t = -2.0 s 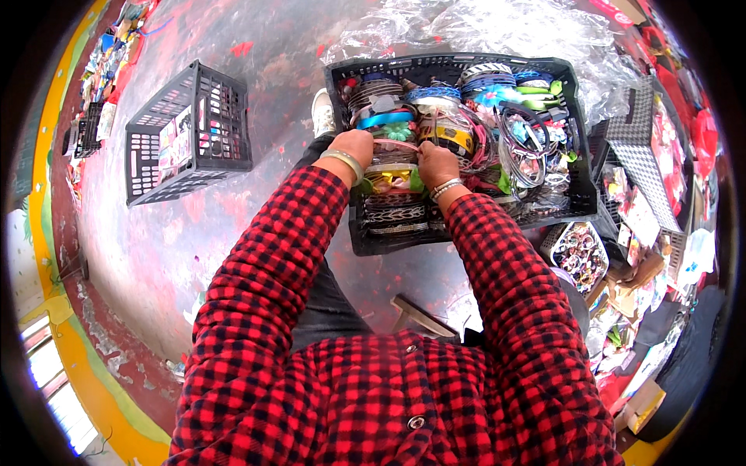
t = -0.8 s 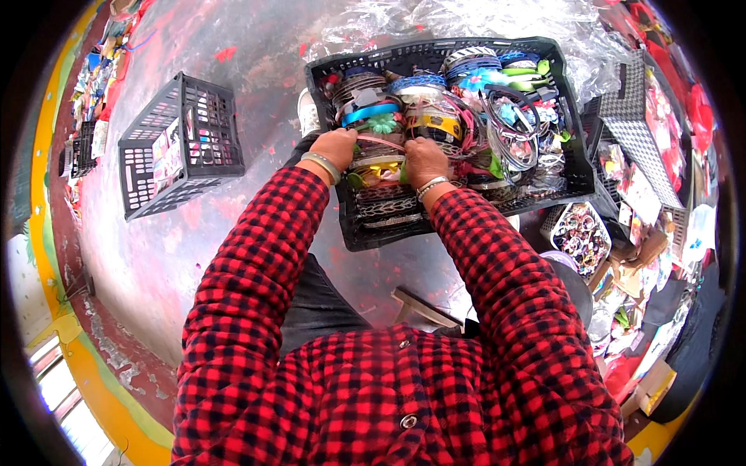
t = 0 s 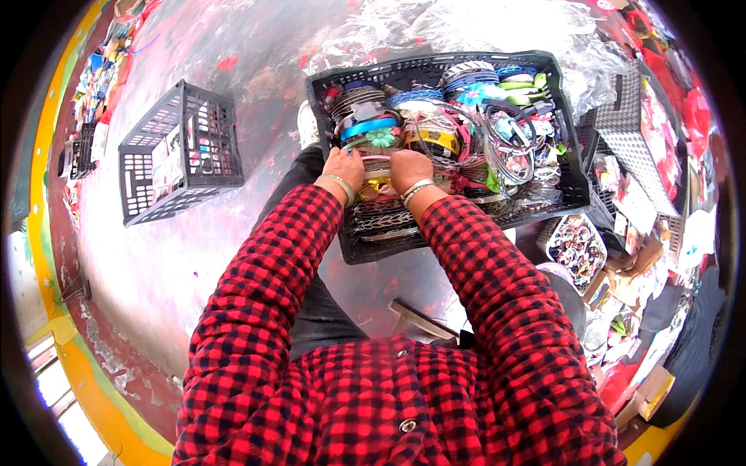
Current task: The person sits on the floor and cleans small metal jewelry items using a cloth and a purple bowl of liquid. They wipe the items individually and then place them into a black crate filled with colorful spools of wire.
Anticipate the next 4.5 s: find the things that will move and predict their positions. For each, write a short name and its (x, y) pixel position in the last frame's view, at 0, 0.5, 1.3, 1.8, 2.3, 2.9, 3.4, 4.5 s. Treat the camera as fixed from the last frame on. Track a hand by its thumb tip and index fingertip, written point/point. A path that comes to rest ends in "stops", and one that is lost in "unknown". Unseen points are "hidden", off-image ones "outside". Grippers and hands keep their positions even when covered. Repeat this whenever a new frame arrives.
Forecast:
thin wire headbands with small flowers: (432, 121) (437, 125) (421, 142) (399, 164) (391, 178) (382, 179) (385, 181) (380, 168)
left hand: (355, 165)/(353, 151) (358, 173)/(361, 148) (382, 179)/(381, 133) (371, 180)/(368, 167) (353, 196)/(355, 176) (347, 192)/(349, 183) (352, 185)/(353, 167) (365, 204)/(360, 198)
right hand: (397, 165)/(398, 166) (432, 154)/(430, 148) (449, 159)/(441, 146) (437, 201)/(433, 183) (428, 194)/(435, 185) (423, 188)/(425, 184) (422, 191)/(424, 184) (410, 187)/(410, 185)

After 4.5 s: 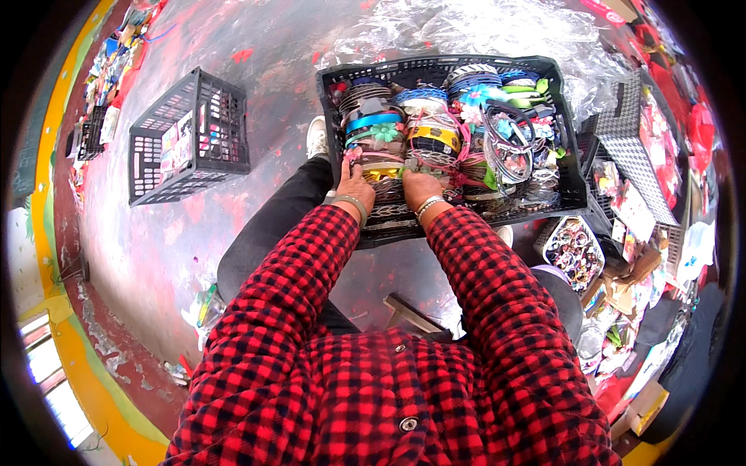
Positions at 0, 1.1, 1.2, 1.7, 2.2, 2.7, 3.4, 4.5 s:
black and white headband bunch: (508, 126) (511, 115) (493, 124) (421, 156) (395, 180) (385, 184) stops
left hand: (366, 195)/(361, 190) (385, 173)/(381, 160) (397, 162)/(395, 132) (388, 164)/(389, 153) (364, 191)/(364, 183) (352, 196)/(350, 187) (349, 187)/(348, 177) (352, 185)/(353, 177)
right hand: (411, 181)/(411, 180) (519, 134)/(522, 120) (503, 132)/(504, 116) (448, 172)/(443, 153) (432, 191)/(436, 186) (420, 190)/(422, 189) (418, 183)/(421, 183) (410, 181)/(413, 183)

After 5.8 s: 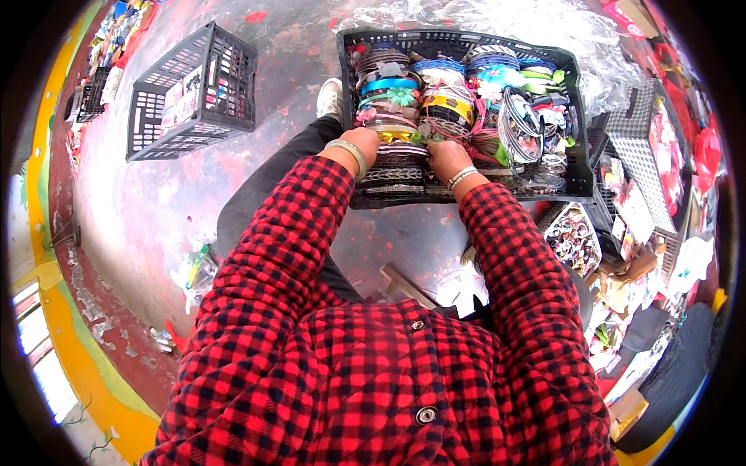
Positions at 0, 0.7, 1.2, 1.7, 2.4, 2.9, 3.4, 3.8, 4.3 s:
black and white headband bunch: (402, 150) (402, 149) (403, 154) (400, 153) (408, 159) (408, 175) (398, 175) stops
left hand: (368, 148)/(369, 150) (370, 151)/(368, 147) (370, 152)/(369, 151) (368, 157)/(368, 153) (375, 172)/(372, 163) (374, 172)/(372, 172) (365, 183)/(366, 173) (367, 177)/(371, 176) (369, 180)/(371, 178)
right hand: (432, 156)/(434, 153) (434, 151)/(434, 152) (430, 160)/(431, 160) (427, 158)/(426, 159) (439, 161)/(437, 160) (434, 174)/(434, 176) (426, 176)/(425, 176) stops

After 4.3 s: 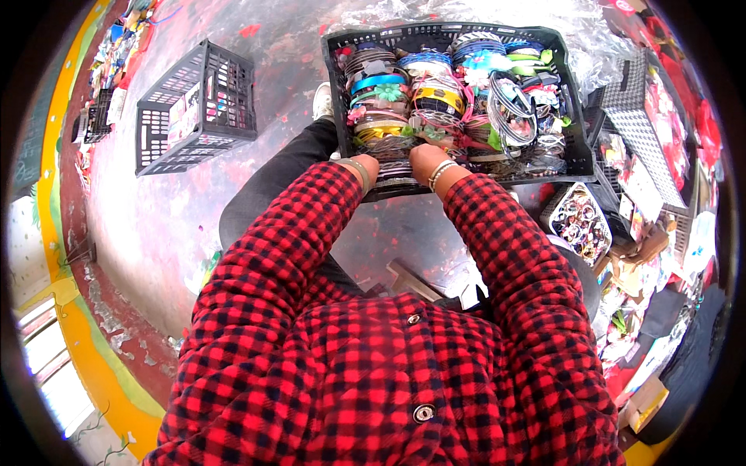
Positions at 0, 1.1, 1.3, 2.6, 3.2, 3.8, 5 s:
thin dark metal headband bunch: (512, 108) (512, 108) (512, 108) (440, 119) (456, 138) (448, 136) (452, 154)
left hand: (366, 176)/(368, 175) (381, 177)/(381, 179) (386, 179)/(385, 181) (413, 131)/(413, 116) (425, 149)/(425, 140) (418, 143)/(413, 140) (424, 162)/(418, 157)
right hand: (420, 166)/(419, 166) (410, 171)/(410, 172) (415, 166)/(418, 167) (464, 130)/(461, 120) (490, 140)/(488, 139) (480, 140)/(478, 140) (482, 148)/(477, 143)

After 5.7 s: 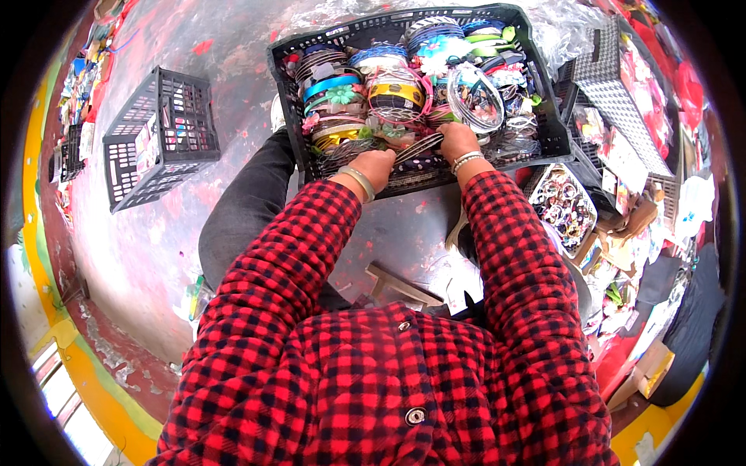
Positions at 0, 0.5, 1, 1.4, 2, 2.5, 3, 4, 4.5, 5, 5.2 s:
pink headbands with bows: (427, 93) (427, 93) (427, 93) (427, 93) (427, 93) (427, 93) (427, 93) (422, 89) (407, 121) (404, 124) (402, 131)
left hand: (388, 165)/(383, 161) (383, 161)/(381, 157) (394, 161)/(390, 153) (391, 161)/(394, 146) (388, 161)/(386, 161) (394, 164)/(386, 161) (395, 166)/(390, 161) (362, 151)/(357, 150) (387, 138)/(391, 123) (382, 147)/(382, 139) (377, 144)/(377, 131)
right hand: (445, 135)/(441, 134) (444, 138)/(442, 138) (438, 143)/(438, 144) (440, 145)/(440, 145) (430, 145)/(436, 146) (408, 154)/(431, 147) (412, 157)/(431, 152) (423, 107)/(424, 109) (437, 95)/(428, 102) (435, 117)/(434, 109) (435, 125)/(435, 120)

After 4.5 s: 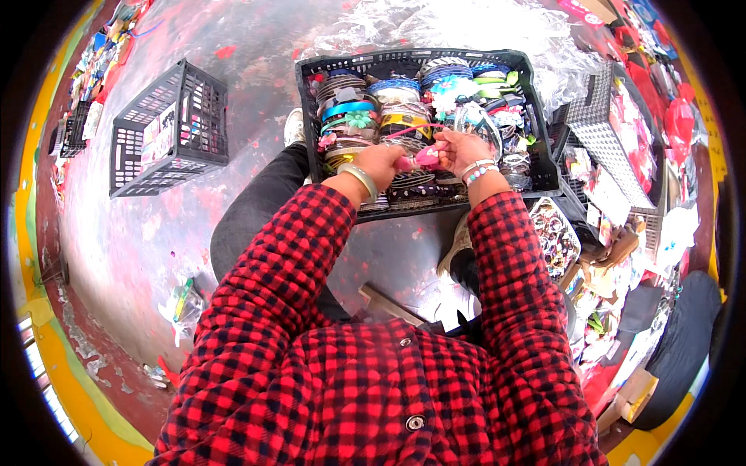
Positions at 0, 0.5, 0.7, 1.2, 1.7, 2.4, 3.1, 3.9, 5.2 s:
pink headbands with bows: (420, 149) (416, 152) (411, 158) (412, 151) (414, 163) (411, 160) (414, 161) (413, 167) (411, 168)
left hand: (398, 163)/(402, 150) (393, 171)/(394, 164) (387, 168)/(388, 156) (382, 160)/(383, 156) (385, 170)/(386, 167) (382, 165)/(381, 161) (384, 167)/(384, 163) (388, 168)/(385, 166) (391, 177)/(394, 169)
right hand: (446, 129)/(438, 134) (441, 149)/(440, 142) (439, 156)/(439, 152) (446, 149)/(447, 149) (447, 157)/(447, 157) (449, 163)/(450, 164) (452, 165)/(450, 165) (442, 173)/(441, 175) (427, 178)/(431, 176)

